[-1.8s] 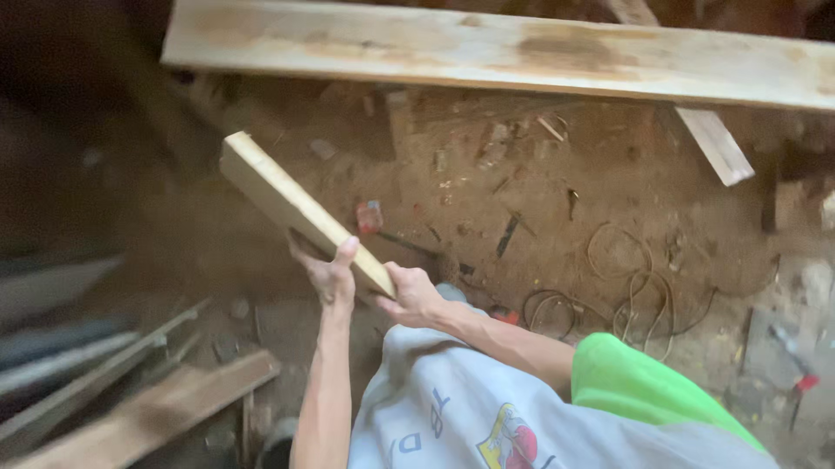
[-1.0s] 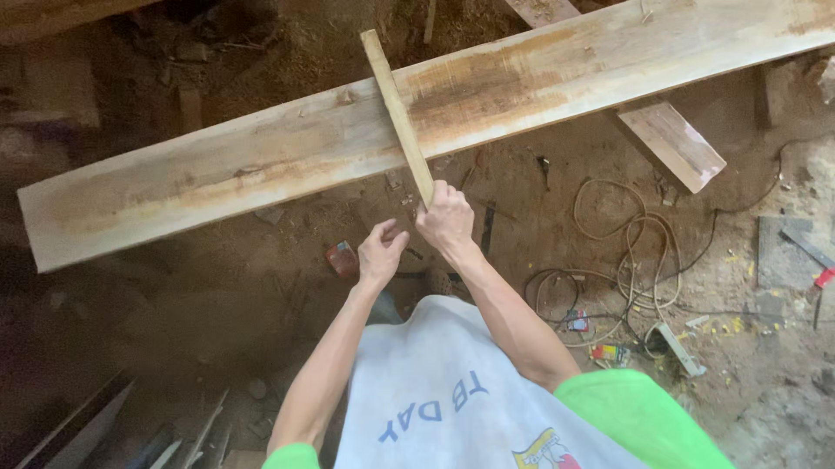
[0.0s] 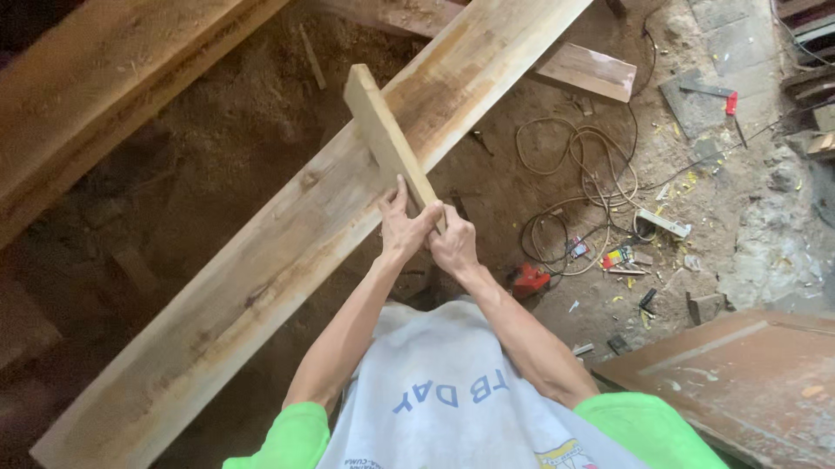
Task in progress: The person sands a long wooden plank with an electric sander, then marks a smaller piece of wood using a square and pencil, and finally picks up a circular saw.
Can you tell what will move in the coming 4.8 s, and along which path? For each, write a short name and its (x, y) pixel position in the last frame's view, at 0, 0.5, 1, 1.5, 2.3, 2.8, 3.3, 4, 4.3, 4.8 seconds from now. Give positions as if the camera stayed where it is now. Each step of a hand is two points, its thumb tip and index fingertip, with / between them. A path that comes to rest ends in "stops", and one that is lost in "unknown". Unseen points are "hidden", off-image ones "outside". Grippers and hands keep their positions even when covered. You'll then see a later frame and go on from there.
short wooden board: (391, 146) (398, 142) (407, 138) (415, 138) (430, 116) (626, 132) (761, 101) outside outside outside
left hand: (439, 209)/(397, 177) (421, 202)/(398, 181) (386, 239)/(372, 191) (413, 191)/(400, 162) (418, 189)/(402, 135) (620, 182)/(596, 140) (743, 110)/(727, 112) outside outside outside
right hand: (428, 222)/(437, 208) (437, 212)/(445, 197) (440, 213)/(445, 204) (420, 218)/(419, 207) (495, 207)/(487, 212) (646, 192)/(628, 194) (782, 92)/(771, 92) outside outside outside

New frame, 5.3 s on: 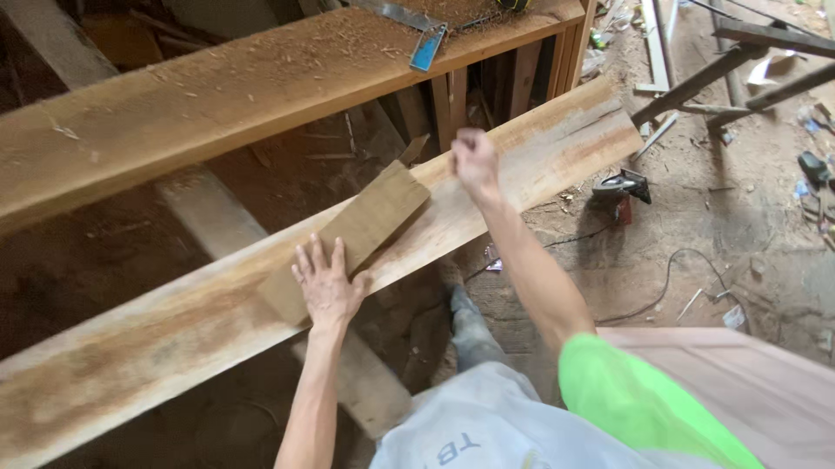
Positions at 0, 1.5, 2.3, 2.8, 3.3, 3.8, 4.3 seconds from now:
short wooden board: (346, 244) (345, 246) (349, 242) (322, 295) (268, 204) (235, 90) (235, 90)
try square with blue handle: (407, 20) (359, 186) (350, 368) (325, 396) (322, 358) (330, 315) (329, 318)
black pencil: hidden (428, 181) (348, 236) (302, 264) (281, 157) (324, 230) (360, 291)
left hand: (369, 274)/(340, 238) (369, 213)/(352, 211) (355, 350)/(348, 358) (336, 375)/(328, 376) (336, 337)/(325, 348) (332, 290)/(328, 306) (336, 293)/(333, 311)
right hand: (456, 143)/(456, 138) (420, 196)/(420, 197) (376, 260)/(345, 222) (330, 302)/(345, 273) (259, 191)/(270, 189) (324, 211)/(332, 211) (379, 282)/(359, 272)

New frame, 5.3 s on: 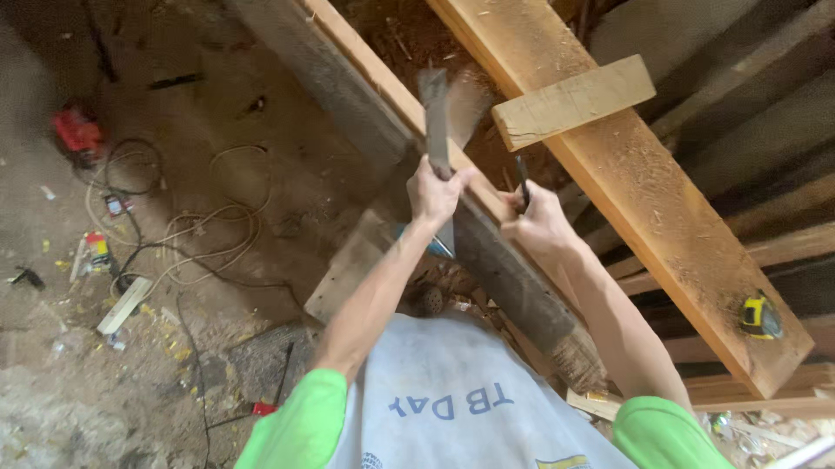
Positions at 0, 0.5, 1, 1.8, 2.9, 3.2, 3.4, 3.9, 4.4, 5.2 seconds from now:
short wooden board: (574, 103) (574, 103) (574, 103) (577, 102) (495, 170) (494, 169) (498, 165) (497, 165) (499, 163) (488, 161)
long pale wooden plank: (346, 72) (408, 92) (431, 101) (464, 60) (464, 60) (464, 60) (464, 60) (443, 103) (430, 89) (408, 85)
try square with blue handle: (438, 169) (411, 215) (413, 210) (414, 215) (380, 209) stops
black pencil: (523, 182) (531, 186) (540, 177) (573, 125) (501, 219) (542, 233) (562, 246) (563, 229) (570, 226) (559, 73)
left hand: (471, 173)/(448, 177) (454, 207)/(428, 177) (444, 203)/(427, 197) (425, 189)/(411, 186) (450, 174)/(446, 161) (452, 159)/(448, 150) (456, 155)/(452, 148) (453, 158)/(449, 148) (461, 154)/(451, 148) (463, 160)/(464, 152)
right hand: (502, 230)/(507, 202) (517, 212)/(521, 191) (514, 194)/(518, 183) (541, 121)/(543, 134) (471, 224)/(479, 239) (518, 235)/(522, 249) (548, 240)/(547, 247) (546, 238)/(556, 242) (559, 235)/(565, 242) (534, 87)/(520, 87)

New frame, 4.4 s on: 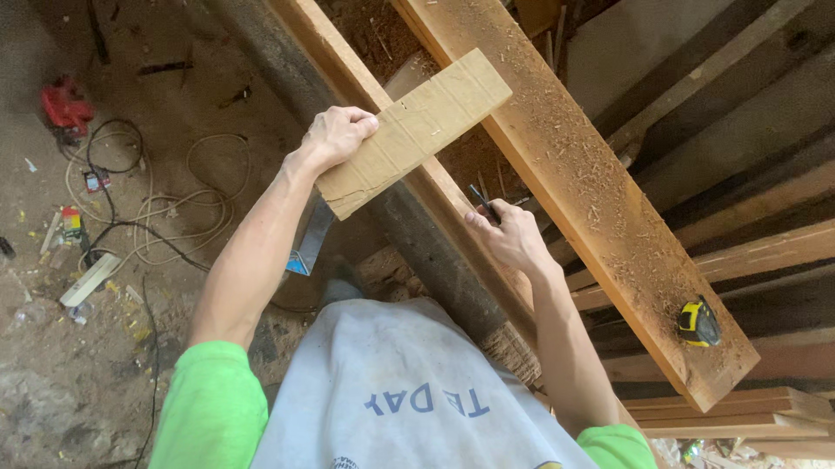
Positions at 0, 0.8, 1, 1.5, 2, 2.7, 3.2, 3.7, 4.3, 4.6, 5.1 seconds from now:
short wooden board: (414, 134) (391, 116) (383, 100) (383, 92) (382, 96) (381, 97) (381, 95) (381, 94) (384, 100) stops
black pencil: (485, 205) (467, 43) (462, 53) (431, 62) (378, 46) (402, 69) (402, 70) (405, 68) (414, 64) (413, 64) (410, 53)
left hand: (375, 123)/(373, 120) (378, 130)/(388, 126) (378, 126)/(391, 127) (380, 130)/(390, 130) stops
right hand: (470, 211)/(483, 222) (444, 56)/(432, 57) (443, 64)/(435, 67) (408, 84)/(410, 88) (387, 46)/(374, 39) (391, 91)/(398, 91) (390, 93)/(399, 94) (394, 88)/(401, 91) (404, 85)/(412, 86) (404, 85)/(411, 85) (405, 78)/(409, 77)

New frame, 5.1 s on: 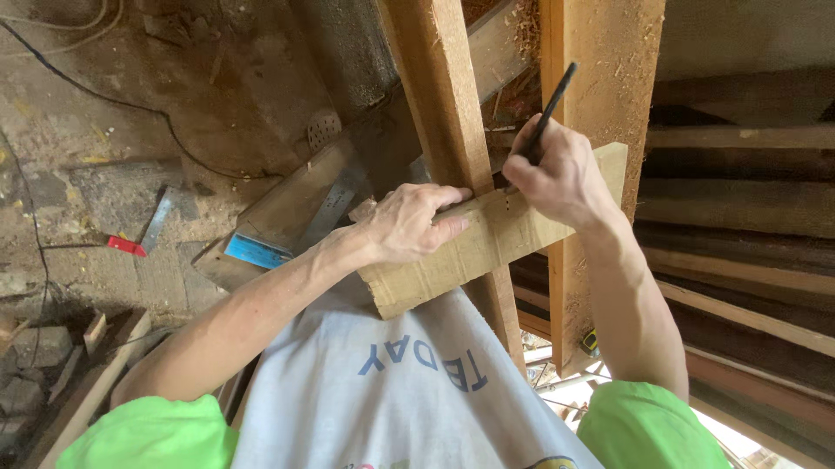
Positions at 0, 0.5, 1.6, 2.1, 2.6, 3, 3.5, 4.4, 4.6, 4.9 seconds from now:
short wooden board: (496, 232) (470, 254) (321, 292) (334, 337) (335, 336) (342, 328) (330, 324) (317, 321) stops
try square with blue handle: (324, 219) (324, 219) (380, 356) (295, 247) (308, 213) (305, 211) (304, 211) (310, 218) (325, 224) (326, 223)
black pencil: (544, 121) (678, 268) (394, 389) (328, 291) (346, 267) (357, 303) (324, 306) (340, 317) (346, 319) (349, 319)
left hand: (465, 224)/(463, 192) (378, 270)/(380, 228) (255, 248)/(272, 226) (265, 267)/(282, 235) (237, 282)/(284, 266) (245, 279)/(286, 262) (248, 280)/(287, 261) (257, 279)/(297, 260) (269, 280)/(310, 264) (268, 277)/(310, 264)
right hand: (520, 157)/(524, 153) (650, 257)/(619, 272) (368, 367)/(364, 383) (299, 285)/(303, 307) (304, 248)/(307, 270) (349, 299)/(330, 288) (315, 296)/(325, 287) (329, 304)/(333, 294) (338, 306)/(341, 296) (343, 308)/(348, 297)

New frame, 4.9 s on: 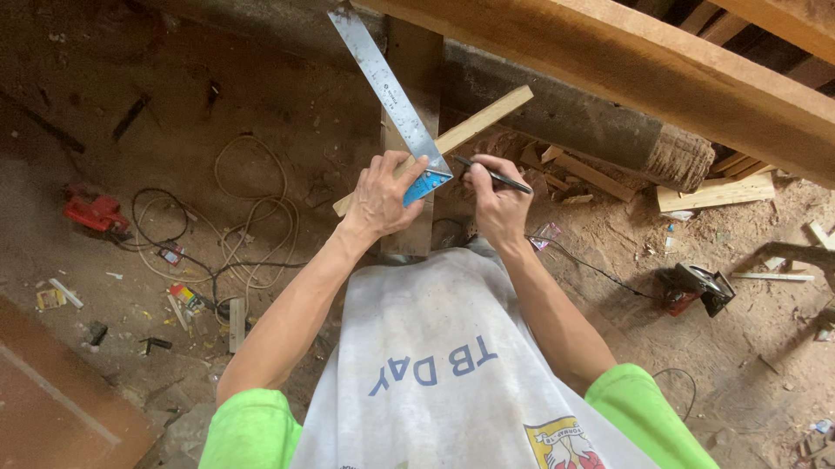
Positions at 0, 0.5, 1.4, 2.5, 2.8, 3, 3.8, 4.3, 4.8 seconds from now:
short wooden board: (434, 150) (436, 153) (379, 195) (575, 179) stops
try square with blue handle: (394, 104) (395, 105) (514, 118) (529, 116) stops
black pencil: (492, 173) (479, 181) (548, 70) hidden hidden hidden hidden hidden hidden
circular saw: (694, 289) (694, 289) (694, 289) (694, 289) (694, 289) (694, 289) (694, 291) (739, 309) (706, 370)
left hand: (414, 199)/(425, 159) (417, 201)/(425, 157) (353, 220)/(337, 210) (537, 247)/(538, 231) (566, 287)/(566, 271) (594, 293)/(591, 280) (661, 308)/(650, 301) (664, 292)/(657, 284) (650, 355)/(664, 340)
right hand: (476, 166)/(475, 159) (460, 177)/(465, 187) (532, 97)/(535, 92) (576, 221)/(580, 217) (593, 314)/(590, 317) (618, 323)/(613, 323) (647, 288)/(645, 286) (697, 310)/(696, 300) (667, 411)/(642, 379)

